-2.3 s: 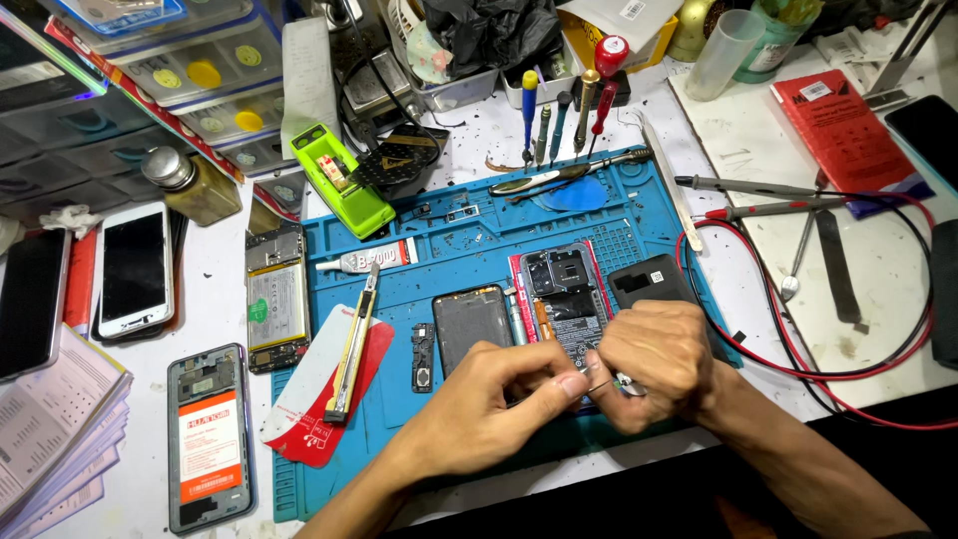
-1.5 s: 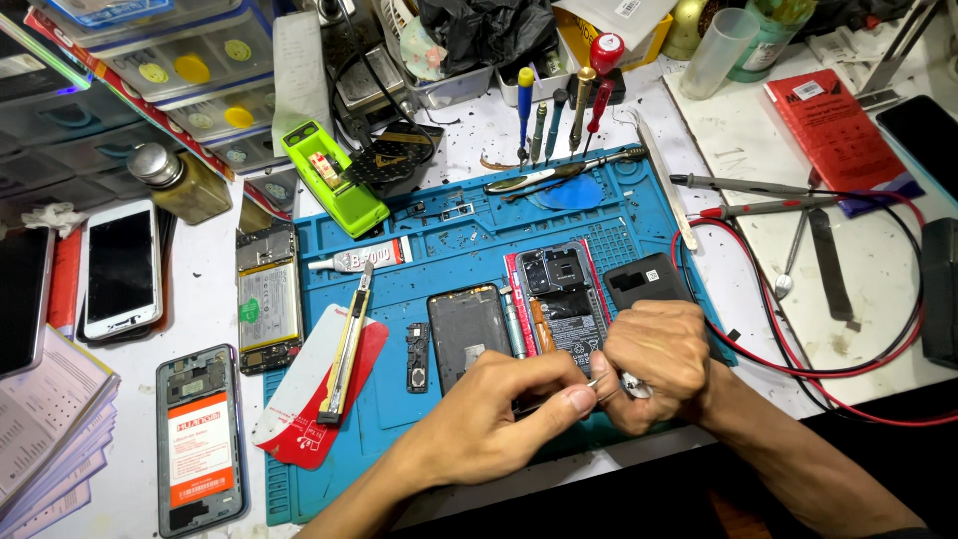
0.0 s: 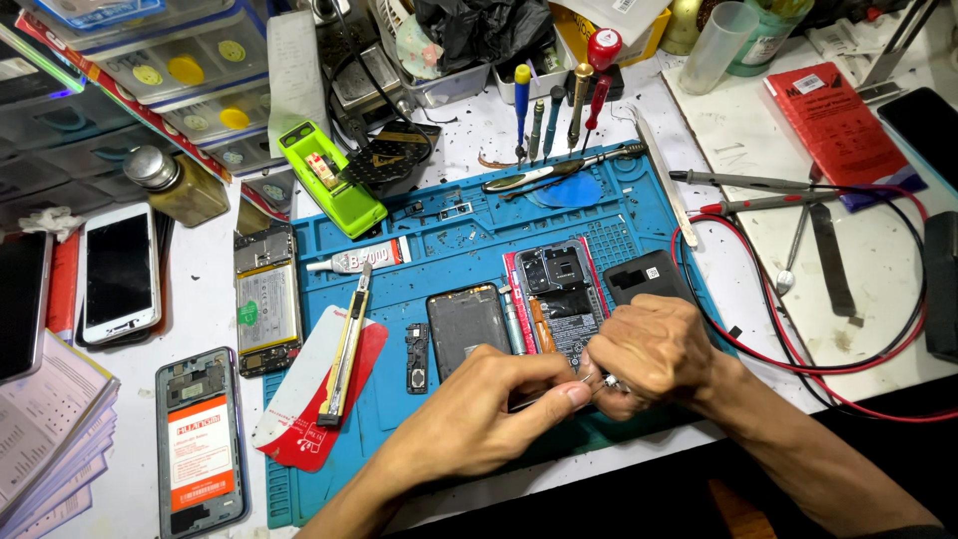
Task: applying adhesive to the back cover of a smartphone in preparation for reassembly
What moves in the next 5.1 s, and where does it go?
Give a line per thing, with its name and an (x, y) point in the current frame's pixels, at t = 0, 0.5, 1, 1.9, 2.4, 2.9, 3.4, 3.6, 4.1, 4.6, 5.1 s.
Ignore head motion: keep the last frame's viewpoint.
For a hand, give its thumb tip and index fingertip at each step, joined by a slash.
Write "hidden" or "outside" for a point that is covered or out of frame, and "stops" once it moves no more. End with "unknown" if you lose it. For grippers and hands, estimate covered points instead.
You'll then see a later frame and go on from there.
metal tweezers: (587, 386) (589, 390) (598, 385) (600, 384) (600, 385) (601, 383) (601, 381) (601, 379) (575, 356) (602, 380) (603, 380)
left hand: (586, 393)/(545, 418) (586, 396)/(549, 422) (593, 401)/(551, 409) (592, 404)/(559, 410) (595, 403)/(561, 409) (597, 401)/(556, 412) (599, 399)/(555, 411) (600, 395)/(554, 411) (575, 373)/(542, 393) (598, 396)/(558, 410) (601, 396)/(557, 409)
right hand: (592, 356)/(610, 364) (590, 376)/(607, 371) (598, 365)/(609, 367) (593, 351)/(629, 372) stops

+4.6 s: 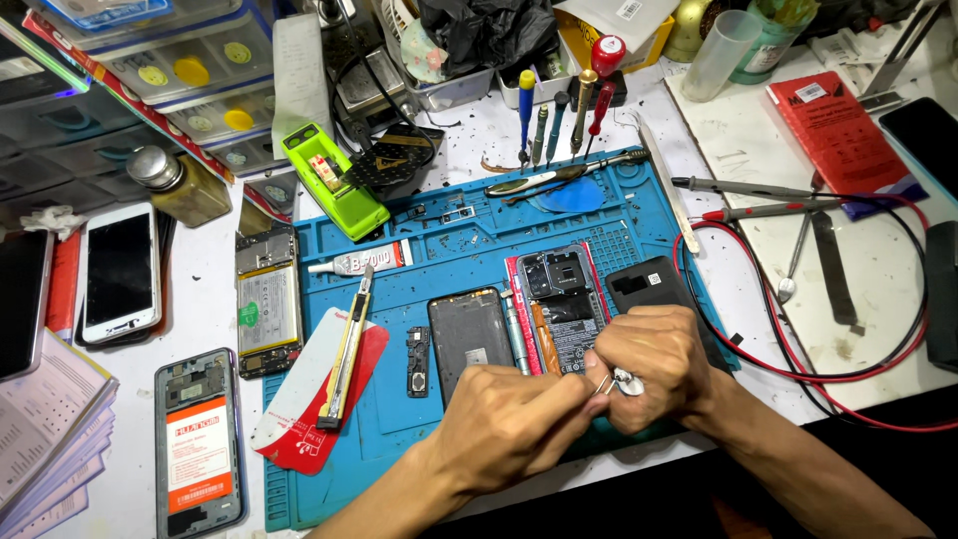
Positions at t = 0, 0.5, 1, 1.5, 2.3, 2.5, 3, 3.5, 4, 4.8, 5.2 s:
crumpled white and purple glue tube: (629, 383) (628, 383) (628, 383) (629, 384) (628, 389) (629, 389) (679, 352) (728, 188) (680, 164) stops
metal tweezers: (603, 386) (603, 386) (600, 387) (600, 387) (600, 389) (601, 388) (595, 391) (589, 393) (580, 391) (369, 311) (370, 362)
left hand: (600, 402)/(559, 416) (602, 403)/(558, 415) (598, 401)/(560, 414) (599, 401)/(561, 414) (602, 405)/(558, 417) (603, 405)/(560, 416) (597, 397)/(558, 404) (594, 391)/(555, 399) (594, 389)/(555, 394) (402, 290)/(364, 295) (307, 283)/(308, 255)
right hand: (599, 356)/(629, 376) (593, 352)/(630, 376) (594, 353)/(630, 377) (593, 353)/(631, 377) (596, 383)/(633, 381) (596, 379)/(635, 380) (640, 306)/(679, 352) (698, 192)/(719, 177) (657, 211)/(679, 132) (633, 243)/(626, 208) (628, 247)/(621, 215)

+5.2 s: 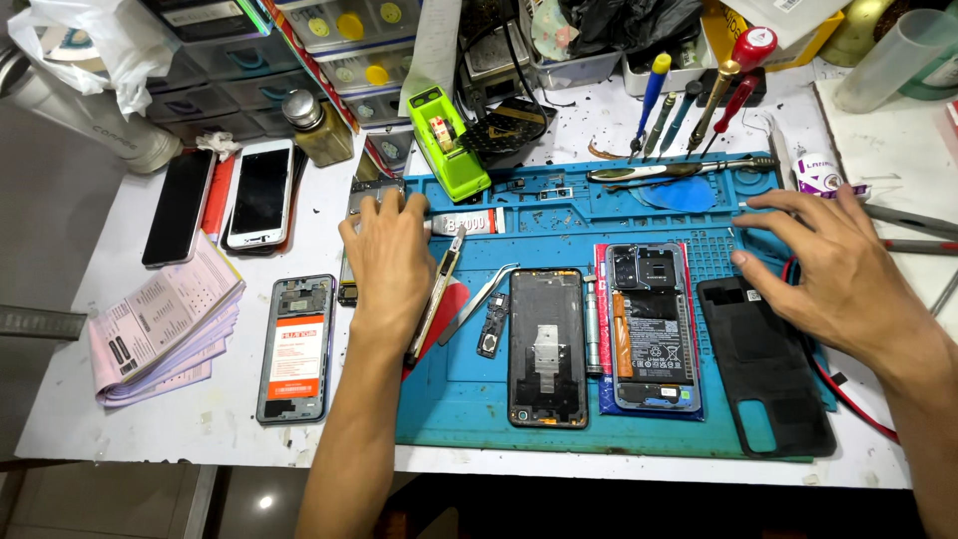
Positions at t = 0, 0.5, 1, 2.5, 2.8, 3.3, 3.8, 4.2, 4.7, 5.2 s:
B-7000 glue tube: (467, 223) (510, 180) (684, 313) (687, 290) (701, 298) (707, 310) (896, 200) (929, 228) (828, 294) (818, 276)
left hand: (414, 235)/(420, 210) (453, 192)/(450, 180) (623, 310)/(633, 300) (628, 296)/(609, 303) (621, 293)/(611, 303) (663, 343)/(620, 314) (574, 256)/(553, 290) (529, 229)/(494, 273) (535, 222)/(528, 179) (527, 217)/(541, 186)
right hand: (741, 259)/(741, 224) (730, 259)/(736, 207) (696, 330)/(679, 314) (701, 302)/(690, 283) (700, 315)/(686, 319) (708, 307)/(708, 327) (904, 190)/(895, 205) (935, 193)/(934, 225) (821, 308)/(855, 352) (830, 229)/(836, 172)

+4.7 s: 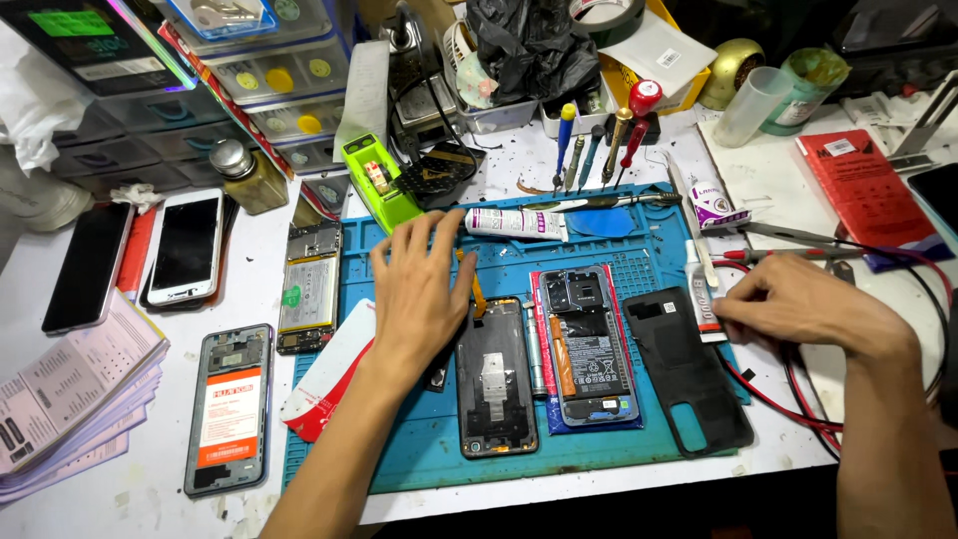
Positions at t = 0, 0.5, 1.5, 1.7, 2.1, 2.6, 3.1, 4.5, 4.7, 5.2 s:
crumpled white and purple glue tube: (716, 208) (713, 204) (797, 195) (796, 194) (805, 198) stops
B-7000 glue tube: (702, 295) (685, 279) stops
full white and purple glue tube: (515, 223) (518, 233) (535, 247) (540, 249) (562, 266) (578, 293) (579, 298) (579, 296) (572, 296) (579, 288)
left hand: (470, 255)/(460, 215) (463, 250)/(473, 221) (461, 262)/(491, 235) (475, 262)/(495, 240) (485, 277)/(507, 258) (537, 296)/(529, 286) (537, 302)/(520, 300) (534, 302)/(521, 301) (519, 293)/(504, 304) (529, 311)/(528, 275)
right hand: (723, 313)/(754, 348) (720, 244)/(718, 196) (825, 234)/(790, 216) (828, 228)/(793, 198) (655, 271)/(648, 215) (587, 312)/(576, 271) (594, 310)/(583, 268) (610, 304)/(593, 270) (606, 304)/(591, 270) (614, 297)/(601, 263)

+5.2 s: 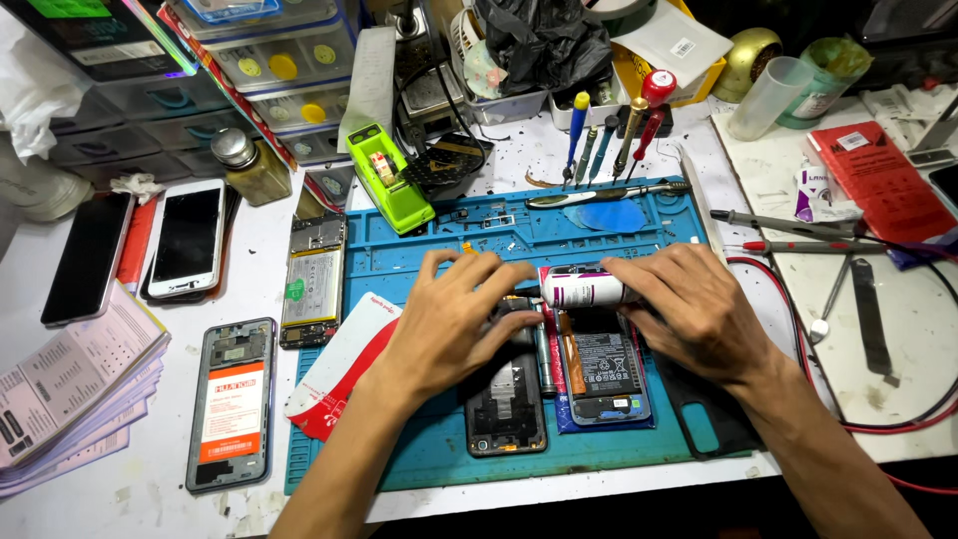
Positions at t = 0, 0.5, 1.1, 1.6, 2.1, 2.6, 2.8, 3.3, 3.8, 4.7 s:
full white and purple glue tube: (587, 287) (601, 278) (624, 256) (579, 330) (577, 334) (585, 341) (585, 344) (511, 285) (500, 266) (533, 288)
small black tube cap: (516, 304) hidden hidden (435, 273) stops
left hand: (535, 311)/(534, 274) (487, 274)/(481, 313) (454, 273)/(440, 255) (593, 362)/(597, 288) (594, 355)/(592, 304) (594, 363)/(596, 315) (594, 370)/(598, 318) (512, 298)/(525, 273) (495, 285)/(512, 266) (529, 308)/(538, 280)
right hand: (622, 297)/(609, 262) (645, 275)/(637, 256) (630, 280)/(640, 239) (592, 360)/(590, 307) (581, 362)/(588, 309) (587, 369)/(594, 318) (584, 375)/(593, 321) (682, 281)/(688, 231) (710, 356)/(726, 318) (710, 289)/(695, 206)

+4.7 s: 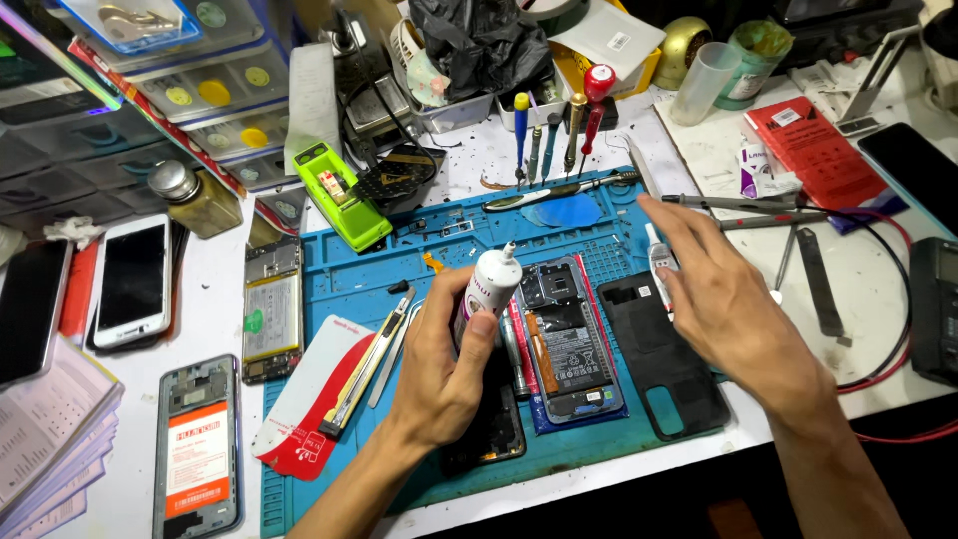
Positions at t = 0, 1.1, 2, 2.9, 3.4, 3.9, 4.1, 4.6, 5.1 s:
full white and purple glue tube: (488, 292) (505, 307) (518, 300) (474, 305) (505, 351) stops
black phone back cover: (660, 355) (660, 353) (689, 354) (675, 383) (668, 392) (665, 398) (664, 398) stops
left hand: (484, 314)/(494, 283) (499, 326)/(509, 292) (520, 335)/(516, 289) (469, 302)/(484, 300) (536, 372)/(541, 331) (534, 358)/(539, 338) stops
right hand: (664, 274)/(640, 194) (641, 403)/(695, 351) (726, 356)/(642, 339) (743, 374)/(623, 349) (738, 394)/(604, 378) (742, 401)/(601, 390) (742, 401)/(600, 392) (733, 412)/(599, 392) (734, 405)/(599, 388)

